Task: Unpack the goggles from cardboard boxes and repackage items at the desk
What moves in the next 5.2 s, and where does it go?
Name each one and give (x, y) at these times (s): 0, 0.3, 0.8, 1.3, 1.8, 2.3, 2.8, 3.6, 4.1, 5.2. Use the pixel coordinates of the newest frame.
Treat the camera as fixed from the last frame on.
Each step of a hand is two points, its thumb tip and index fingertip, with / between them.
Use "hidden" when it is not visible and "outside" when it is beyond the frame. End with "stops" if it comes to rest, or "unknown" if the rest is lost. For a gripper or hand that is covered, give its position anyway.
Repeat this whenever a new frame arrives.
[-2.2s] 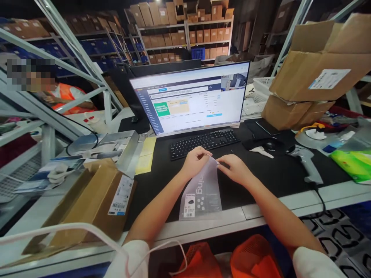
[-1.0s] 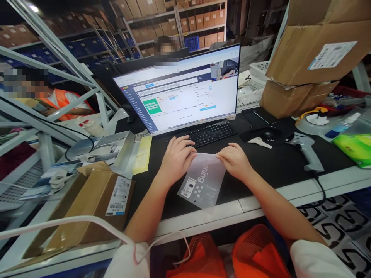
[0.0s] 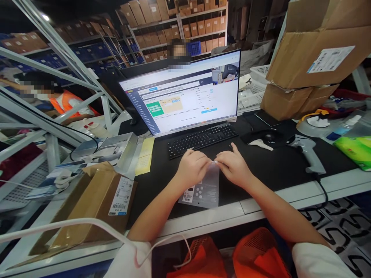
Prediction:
frosted plastic Wakening zip bag: (204, 185) (195, 176) (206, 186) (205, 177) (208, 179) (210, 186) (208, 191) (208, 187) (209, 182) (197, 174)
black fabric headband: (259, 137) (259, 137) (259, 137) (259, 137) (259, 137) (259, 137) (259, 137) (259, 137) (259, 137) (264, 112)
left hand: (209, 161)/(208, 164) (183, 147)/(183, 152) (215, 165)/(215, 164) (193, 154)/(196, 152) (201, 156)/(202, 158) (205, 161)/(204, 161) (208, 165)/(210, 167) (201, 163)/(203, 167) (199, 162)/(199, 164) (186, 157)/(185, 160)
right hand: (218, 162)/(217, 163) (226, 154)/(225, 155) (217, 164)/(215, 165) (231, 154)/(226, 155) (227, 155)/(223, 156) (224, 159)/(220, 159) (219, 172)/(211, 164) (237, 163)/(223, 169) (233, 143)/(222, 140) (274, 87)/(272, 89)

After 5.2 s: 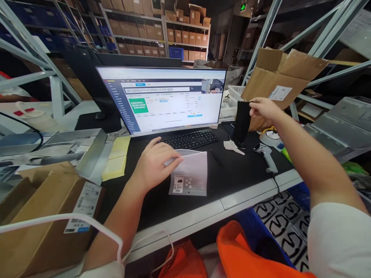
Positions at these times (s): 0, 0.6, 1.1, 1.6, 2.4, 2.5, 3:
frosted plastic Wakening zip bag: (190, 173) (190, 180) (190, 185) (189, 187) (192, 193) stops
black fabric headband: (242, 124) (257, 106) (238, 98) (203, 83) (196, 100) (195, 100) (199, 110)
left hand: (180, 157)/(178, 160) (190, 164)/(187, 166) (192, 174)/(188, 174) (190, 172)/(187, 172) (188, 176)/(187, 175) stops
right hand: (249, 106)/(248, 107) (262, 86)/(261, 70) unknown

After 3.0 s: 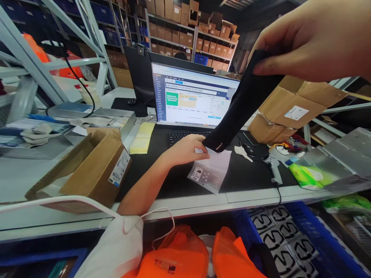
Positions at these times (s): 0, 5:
frosted plastic Wakening zip bag: (211, 170) (232, 129)
left hand: (210, 157)/(209, 157) (209, 127)/(200, 130)
right hand: (255, 69)/(252, 66) (245, 156)/(237, 148)

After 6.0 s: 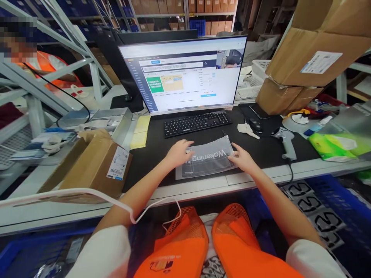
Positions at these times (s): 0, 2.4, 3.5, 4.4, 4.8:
frosted plastic Wakening zip bag: (206, 158) (187, 117) (151, 135) (149, 138) (152, 138)
grey handheld barcode scanner: hidden (292, 140) (241, 161) (260, 153) (207, 179)
left hand: (195, 152)/(195, 142) (172, 110)/(181, 109) (150, 108)/(156, 111) (148, 111)/(155, 114) (149, 111)/(156, 117)
right hand: (229, 158)/(230, 144) (285, 143)/(292, 147) (233, 173)/(230, 162) (249, 162)/(252, 169) (207, 195)/(199, 182)

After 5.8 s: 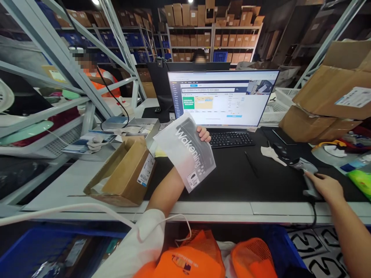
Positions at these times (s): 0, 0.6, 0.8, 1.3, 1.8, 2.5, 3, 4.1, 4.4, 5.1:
frosted plastic Wakening zip bag: (186, 151) (183, 149) (178, 147) stops
left hand: (195, 126)/(198, 132) (192, 127)/(196, 132) (185, 124)/(190, 130) (185, 124)/(190, 129) (186, 124)/(189, 129) (186, 122)/(191, 129) (186, 122)/(192, 128) (188, 123)/(192, 130) stops
right hand: (304, 172)/(313, 179) (238, 146)/(241, 142) (228, 141)/(232, 136) (224, 138)/(227, 136) (225, 140)/(229, 138) (225, 140)/(228, 136) (222, 139)/(225, 136) (223, 138)/(225, 136) (223, 138)/(224, 137) (245, 145)/(249, 141)

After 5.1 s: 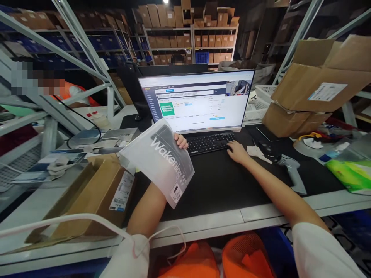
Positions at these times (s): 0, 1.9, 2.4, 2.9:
frosted plastic Wakening zip bag: (160, 160) (170, 163) (168, 160) (165, 162)
grey handheld barcode scanner: hidden (291, 171) (275, 185) (249, 207)
left hand: (168, 133)/(173, 141) (175, 137)/(176, 142) (171, 139)/(172, 141) (172, 137)/(172, 142)
right hand: (230, 148)/(234, 143) (285, 171)/(294, 172) unknown

